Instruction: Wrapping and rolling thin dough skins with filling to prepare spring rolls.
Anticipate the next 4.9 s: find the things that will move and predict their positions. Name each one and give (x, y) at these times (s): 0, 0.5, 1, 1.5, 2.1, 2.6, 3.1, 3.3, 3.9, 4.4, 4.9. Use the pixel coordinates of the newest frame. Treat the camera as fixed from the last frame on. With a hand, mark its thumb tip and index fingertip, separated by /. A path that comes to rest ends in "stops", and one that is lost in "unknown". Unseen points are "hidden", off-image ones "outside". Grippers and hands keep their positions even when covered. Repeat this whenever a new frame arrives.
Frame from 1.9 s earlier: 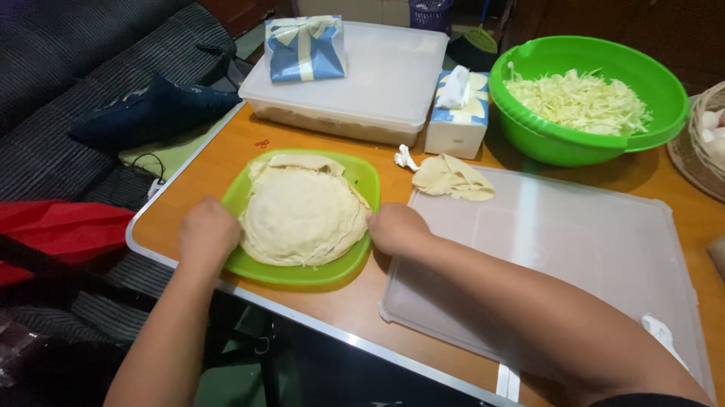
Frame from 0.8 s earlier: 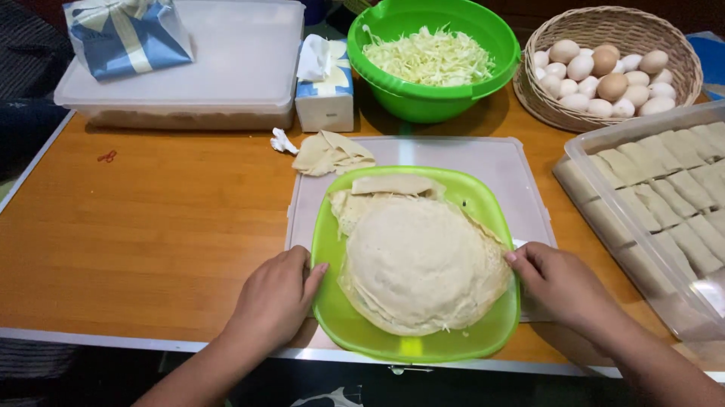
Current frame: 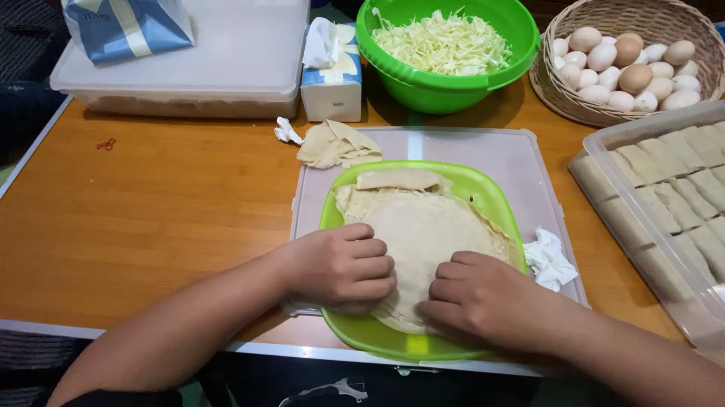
left hand: (372, 297)/(379, 281) (381, 308)/(395, 295) (396, 313)/(397, 298) (396, 301)/(400, 293) (395, 309)/(417, 283) (393, 305)/(400, 294) (393, 305)/(399, 291) (399, 302)/(412, 286) (394, 311)/(403, 300) (395, 315)/(403, 300) (388, 314)/(391, 307)
right hand: (437, 327)/(427, 311) (424, 334)/(423, 322) (428, 310)/(433, 301) (429, 330)/(419, 290) (436, 311)/(441, 300) (436, 314)/(425, 285) (433, 319)/(438, 305) (439, 316)/(438, 302) (443, 322)/(428, 307) (445, 335)/(426, 317) (432, 332)/(427, 317)

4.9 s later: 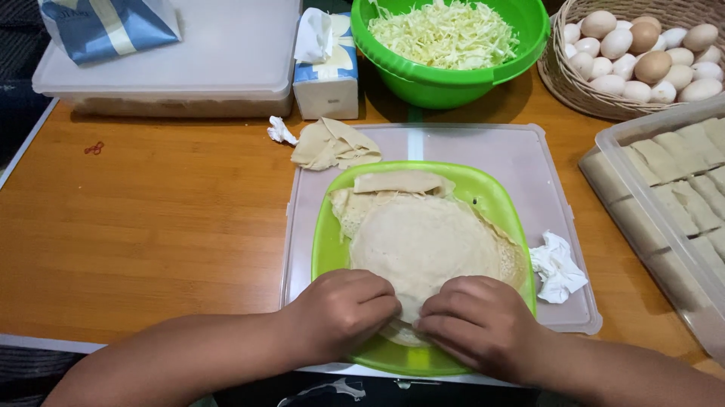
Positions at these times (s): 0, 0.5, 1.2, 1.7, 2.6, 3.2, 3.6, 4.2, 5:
thin round dough skin: (424, 258) (424, 258) (424, 256) (424, 256) (425, 256) (426, 253) (426, 247) (427, 244) (426, 238)
left hand: (385, 320)/(387, 313) (382, 321)/(395, 312) (394, 313)/(403, 295) (387, 318)/(394, 315) (393, 311)/(393, 301) (384, 308)/(390, 292) (387, 297)/(395, 282) (376, 295)/(382, 286) (391, 245)/(396, 236)
right hand: (430, 339)/(424, 324) (439, 334)/(424, 316) (444, 340)/(426, 320) (443, 340)/(424, 322) (443, 340)/(425, 320) (433, 325)/(427, 313) (432, 309)/(432, 266) (440, 302)/(446, 285) (458, 257)/(452, 250)

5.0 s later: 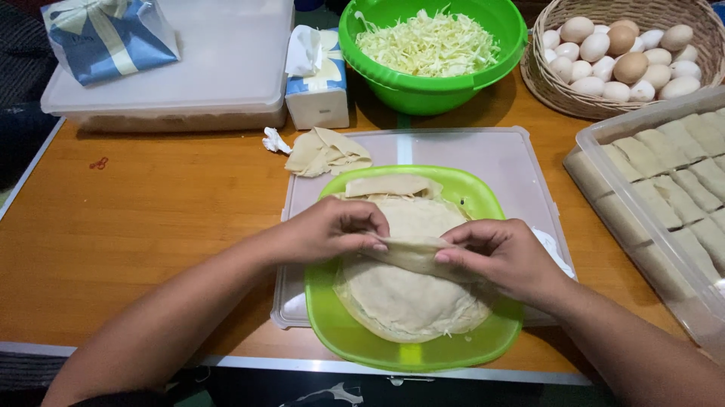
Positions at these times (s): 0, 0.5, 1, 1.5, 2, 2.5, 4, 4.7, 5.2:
green plate with stack of dough skins: (412, 269) (412, 269) (412, 269) (412, 269) (412, 269) (412, 269) (412, 269) (409, 271) (363, 262)
thin round dough skin: (412, 240) (422, 239) (434, 227) (447, 201) (460, 179) (492, 144) (501, 155) (482, 152) (479, 152)
left hand: (378, 248)/(383, 239) (394, 221)/(400, 216) (419, 201)/(423, 192) (441, 161)/(444, 155) (463, 138)/(465, 130) (498, 99)/(505, 87) (472, 118)/(477, 109) (317, 256)/(294, 270) (267, 248)/(281, 245)
right hand: (445, 257)/(439, 251) (457, 232)/(450, 228) (480, 208)/(471, 205) (500, 175)/(493, 174) (517, 147)/(509, 147) (556, 112)/(550, 111) (499, 111)/(518, 109) (499, 112)/(513, 112) (501, 107)/(517, 103)

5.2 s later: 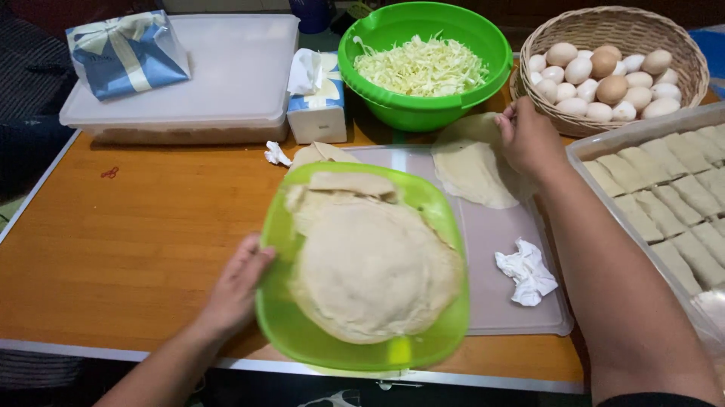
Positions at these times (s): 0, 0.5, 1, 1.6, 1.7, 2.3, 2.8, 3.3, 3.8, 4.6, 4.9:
green plate with stack of dough skins: (362, 267) (182, 240) (160, 231) (167, 214) stops
thin round dough skin: (477, 162) (479, 159) (482, 161) (471, 175) (453, 187) (433, 179) (420, 193) (390, 186) (425, 156) (435, 215) (410, 227)
left hand: (271, 251)/(284, 249) (91, 293)/(99, 292) (86, 278)/(92, 268) (302, 208)/(296, 190) (343, 180)/(345, 149) (400, 176)/(400, 162) (383, 176)/(398, 168) (368, 157)/(401, 134) (378, 150)/(402, 110) (409, 234)/(419, 141) (421, 231)/(426, 230)
right hand: (498, 119)/(513, 116) (498, 119)/(510, 115) (492, 123)/(493, 124) (482, 123)/(469, 123) (469, 127)/(455, 130) (458, 147)/(441, 143) (463, 152)/(453, 146) (432, 197)/(419, 174) (504, 127)/(498, 124) (418, 184)/(401, 174) (405, 192)/(395, 172)

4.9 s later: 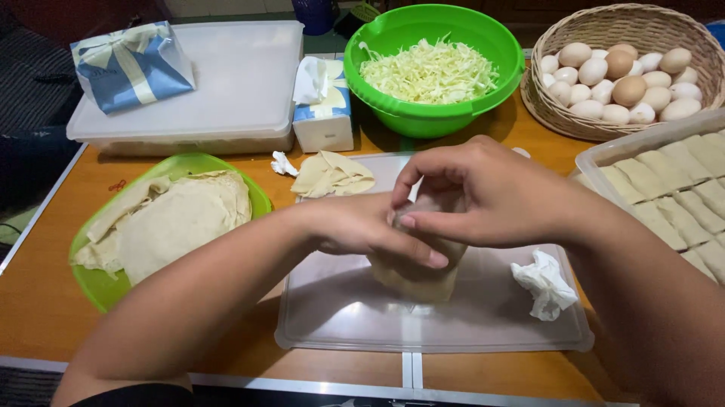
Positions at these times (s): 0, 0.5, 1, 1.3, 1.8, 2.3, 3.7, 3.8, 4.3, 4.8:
thin round dough skin: (419, 258) (443, 203) (424, 164) (423, 192) (443, 200) (439, 232) (419, 241) stops
left hand: (432, 261)/(436, 255) (465, 177)/(468, 202) (382, 114)/(413, 115) (356, 136)/(387, 143) (354, 184)/(386, 168) (369, 217)/(382, 210) (392, 197)/(398, 194) (397, 191)/(397, 190) (414, 182)/(410, 165) (402, 190)/(407, 180)
right hand: (415, 224)/(403, 201) (478, 164)/(430, 177) (520, 156)/(467, 141) (509, 154)/(456, 161) (544, 224)/(522, 221) (509, 248)/(498, 238) (462, 209)/(456, 211) (462, 205)/(452, 207) (453, 204)/(450, 185) (456, 205)/(445, 185)

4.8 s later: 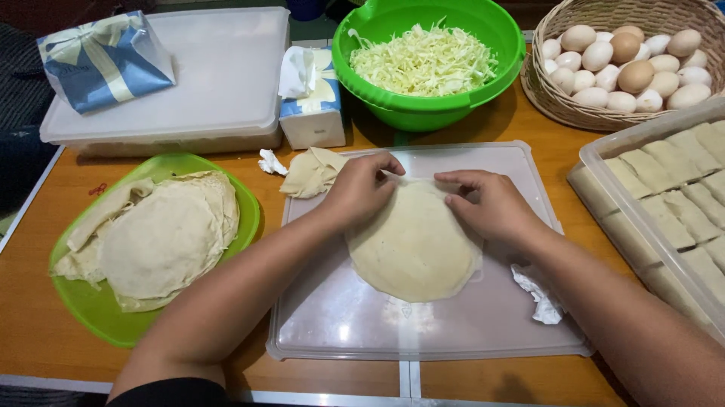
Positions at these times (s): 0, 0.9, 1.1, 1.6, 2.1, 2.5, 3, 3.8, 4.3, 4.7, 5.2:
left hand: (392, 185)/(398, 174) (371, 304)/(379, 294) (365, 307)/(381, 296) (376, 315)/(380, 298) (372, 289)/(378, 271) (363, 326)/(363, 312) (367, 349)/(398, 283) (361, 363)/(402, 300) (360, 366)/(401, 305) (362, 362)/(402, 304) (363, 361)/(403, 303)
right hand: (449, 200)/(437, 179) (429, 314)/(422, 296) (439, 319)/(417, 302) (423, 321)/(417, 305) (426, 295)/(421, 273) (420, 347)/(420, 322) (469, 246)/(489, 233) (478, 236)/(481, 215) (426, 198)/(437, 193) (415, 199)/(421, 195) (420, 197)/(416, 175)

